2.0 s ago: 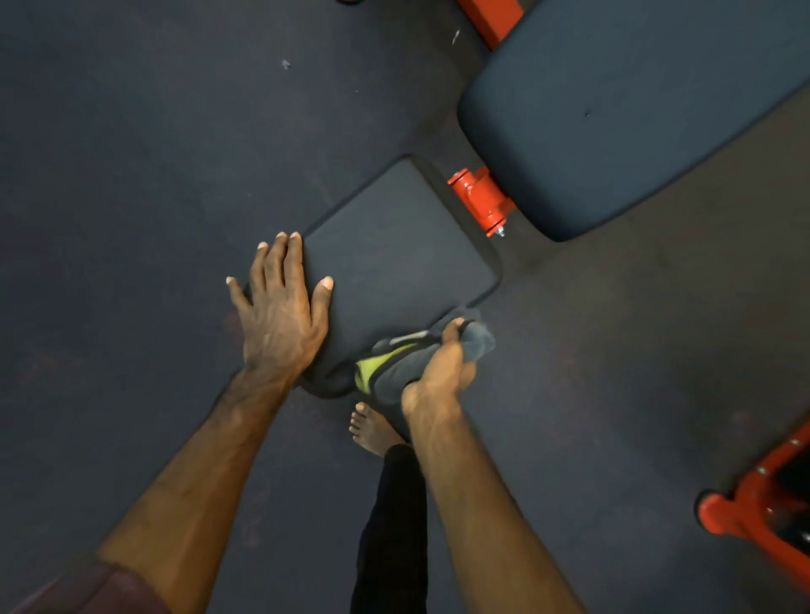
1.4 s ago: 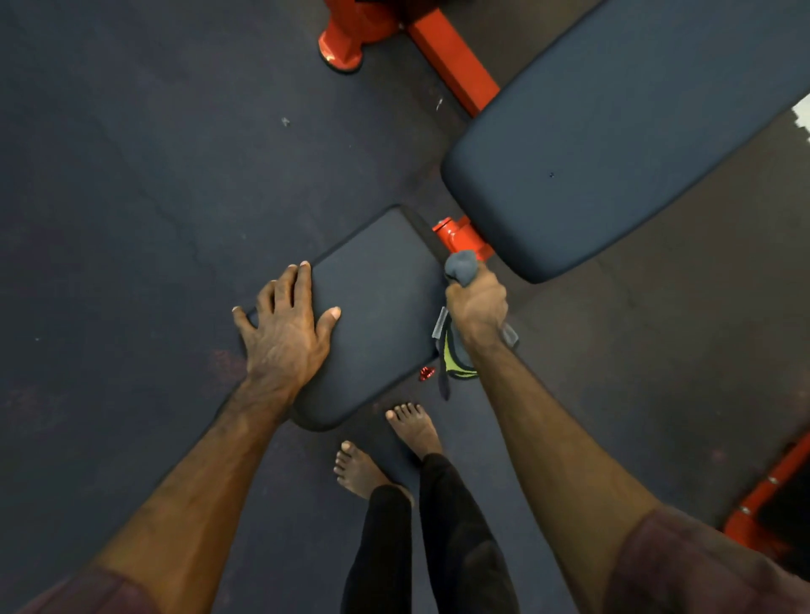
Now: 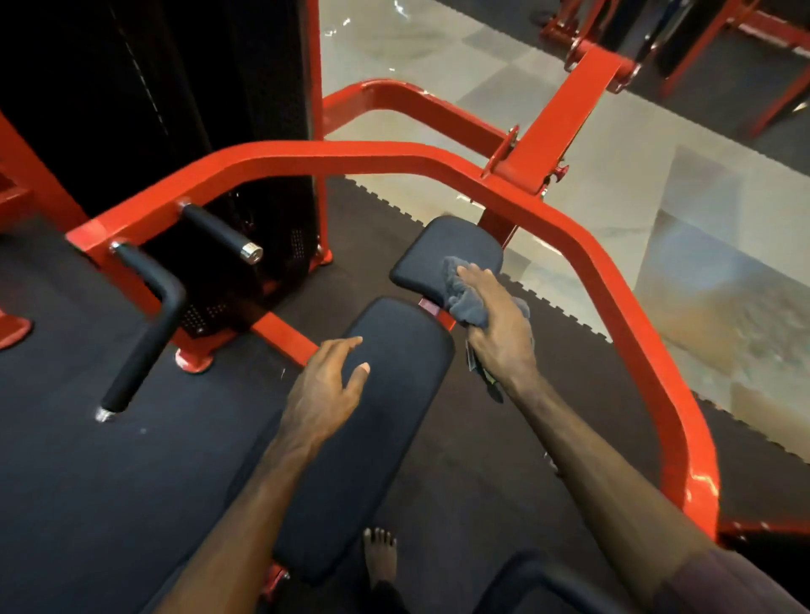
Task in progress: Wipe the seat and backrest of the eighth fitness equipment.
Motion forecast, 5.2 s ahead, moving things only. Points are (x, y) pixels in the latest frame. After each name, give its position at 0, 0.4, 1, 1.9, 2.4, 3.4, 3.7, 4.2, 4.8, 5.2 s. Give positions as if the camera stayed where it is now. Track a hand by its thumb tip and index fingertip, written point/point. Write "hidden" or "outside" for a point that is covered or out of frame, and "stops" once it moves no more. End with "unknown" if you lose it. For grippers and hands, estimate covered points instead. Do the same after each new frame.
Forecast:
grey cloth with lime-green underside: (478, 314) (488, 282) (478, 254) (459, 254) (452, 255) (477, 263) (465, 242) (480, 263) (487, 315) (494, 285)
left hand: (363, 366)/(357, 341) (411, 269)/(402, 252) (409, 270)/(400, 246) (402, 274)/(397, 253) (387, 287)/(385, 268) stops
right hand: (469, 319)/(464, 275) (465, 308)/(448, 273) (454, 270)/(440, 235) (434, 271)/(423, 239) (419, 280)/(408, 244) (447, 281)/(446, 243) (449, 263)/(434, 223) (456, 275)/(456, 241) (482, 289)/(497, 294) (490, 264)/(499, 260)

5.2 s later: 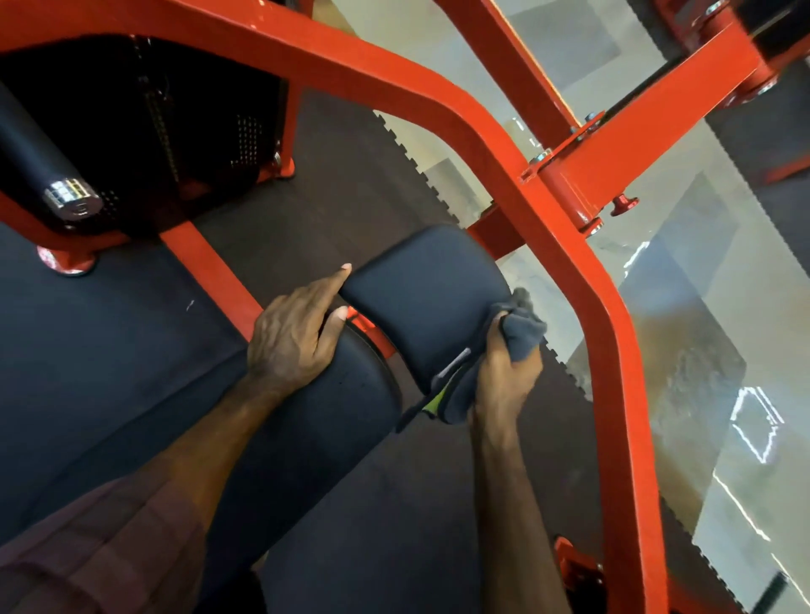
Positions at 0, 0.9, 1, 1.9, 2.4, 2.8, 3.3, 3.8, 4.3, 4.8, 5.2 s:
grey cloth with lime-green underside: (483, 354) (415, 250) (395, 258) (407, 441) (335, 402) (326, 427) (315, 442) (338, 426) (324, 412) (310, 405) (295, 370)
left hand: (338, 307)/(337, 266) (321, 313)/(327, 285) (308, 323)/(318, 296) (223, 402)/(216, 358) (219, 408)/(211, 361) (207, 412)/(202, 366) (204, 422)/(198, 373) (200, 421)/(197, 372) (195, 417)/(195, 373) (150, 443)/(148, 399) (140, 448)/(140, 403)
right hand: (489, 324)/(502, 317) (366, 306)/(348, 276) (361, 324)/(335, 295) (371, 486)/(339, 455) (315, 438)/(272, 392) (275, 447)/(272, 396) (282, 452)/(268, 392) (302, 440)/(293, 390) (290, 442)/(283, 384) (278, 430)/(263, 368) (267, 403)/(240, 336)

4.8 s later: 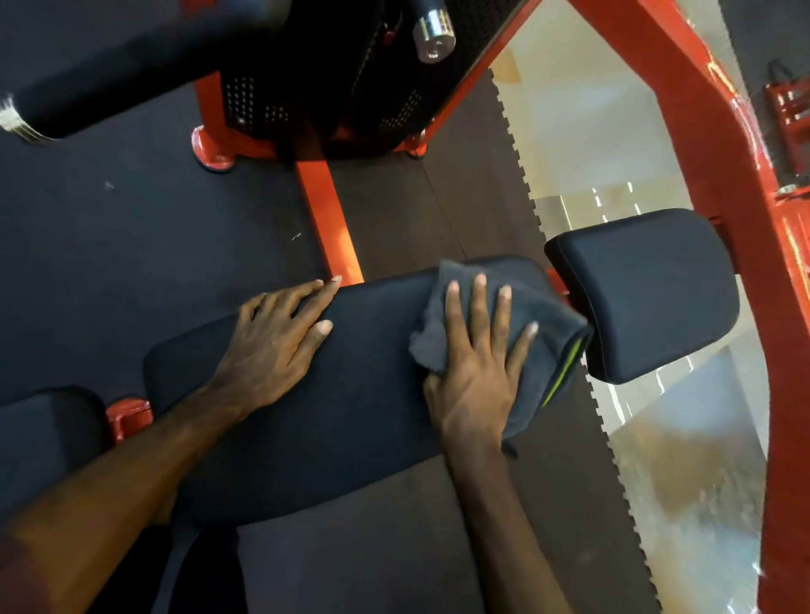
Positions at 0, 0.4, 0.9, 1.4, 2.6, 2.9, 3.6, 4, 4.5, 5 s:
grey cloth with lime-green underside: (501, 342) (493, 302) (468, 314) (449, 350) (360, 459) (405, 397) (336, 408) (352, 396) (339, 416) (305, 474)
left hand: (322, 321)/(330, 279) (313, 321)/(321, 280) (311, 324)/(317, 283) (310, 323)/(318, 282) (275, 341)/(289, 293) (264, 342)/(273, 296) (240, 345)/(249, 299) (227, 350)/(233, 303) (218, 353)/(221, 307) (197, 369)/(197, 318)
right hand: (446, 358)/(473, 286) (441, 327)/(458, 247) (420, 344)/(434, 267) (404, 369)/(419, 294) (303, 447)/(358, 401) (353, 403)/(393, 350) (283, 414)/(314, 344) (301, 416)/(327, 337) (281, 434)/(301, 363) (256, 494)/(284, 416)

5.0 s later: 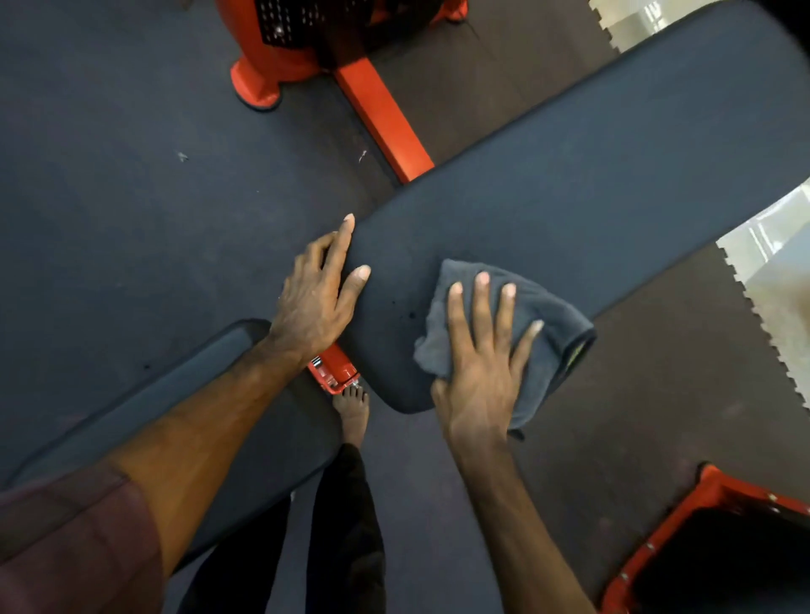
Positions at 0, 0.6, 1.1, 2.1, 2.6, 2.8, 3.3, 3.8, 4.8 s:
grey cloth with lime-green underside: (504, 338) (463, 335) (458, 303) (405, 248) (398, 256) (462, 331) (467, 352) (432, 378) (383, 315)
left hand: (364, 267)/(344, 218) (363, 269)/(342, 221) (359, 274)/(338, 225) (300, 357)/(275, 309) (283, 375)/(259, 330) stops
right hand: (456, 370)/(467, 286) (425, 358)/(420, 283) (427, 326)/(413, 249) (402, 295)/(351, 241) (386, 300)/(334, 250) (443, 377)/(394, 320) (453, 390)/(397, 353) (427, 418)/(376, 387) (382, 366)/(323, 336)

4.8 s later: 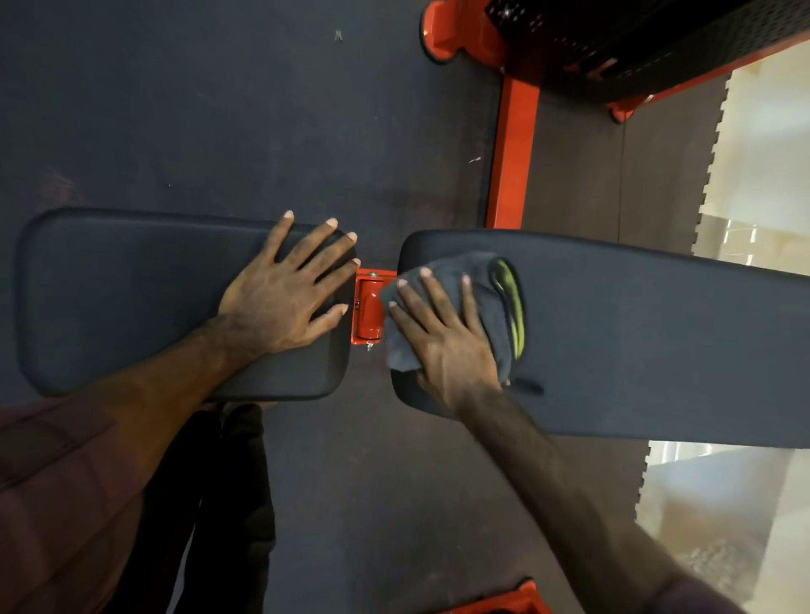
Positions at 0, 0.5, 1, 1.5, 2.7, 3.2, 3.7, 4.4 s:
grey cloth with lime-green underside: (458, 317) (456, 249) (429, 347) (476, 239) (703, 257) outside outside (787, 451)
left hand: (344, 300)/(351, 250) (343, 299)/(349, 249) (343, 299)/(351, 249) (342, 301)/(349, 252) (575, 267)/(560, 218) (685, 291)/(668, 240) (793, 321)/(798, 262) (771, 333)/outside
right hand: (424, 355)/(398, 297) (414, 302)/(394, 261) (406, 395)/(397, 379) (439, 263)/(428, 218) (662, 261)/(663, 236) (760, 286)/(767, 247) outside (758, 435)/outside

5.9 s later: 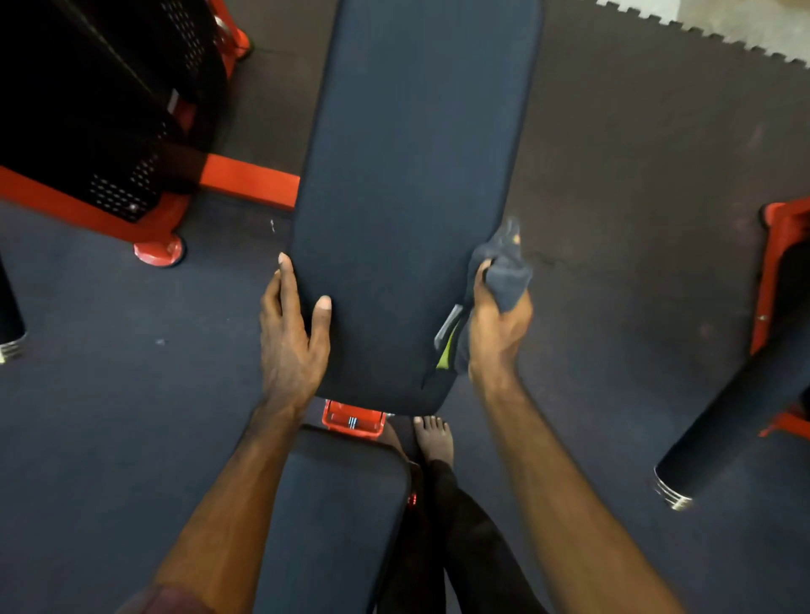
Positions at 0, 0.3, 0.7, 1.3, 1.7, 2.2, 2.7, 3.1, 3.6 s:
grey cloth with lime-green underside: (491, 291) (466, 366) (444, 401) (348, 417) (360, 392) (452, 216) (409, 377) (341, 468) outside
left hand: (323, 302)/(280, 261) (321, 328)/(279, 290) (316, 364)/(279, 323) (278, 384)/(274, 350) (271, 403)/(268, 370) (299, 340)/(272, 310) (296, 386)/(269, 359) (266, 484)/(251, 455) outside
right hand: (475, 277)/(492, 270) (457, 343)/(469, 337) (450, 372)/(458, 373) (325, 410)/(355, 396) (347, 417)/(367, 368) (426, 276)/(394, 213) (367, 418)/(360, 369) (356, 502)/(313, 461) outside

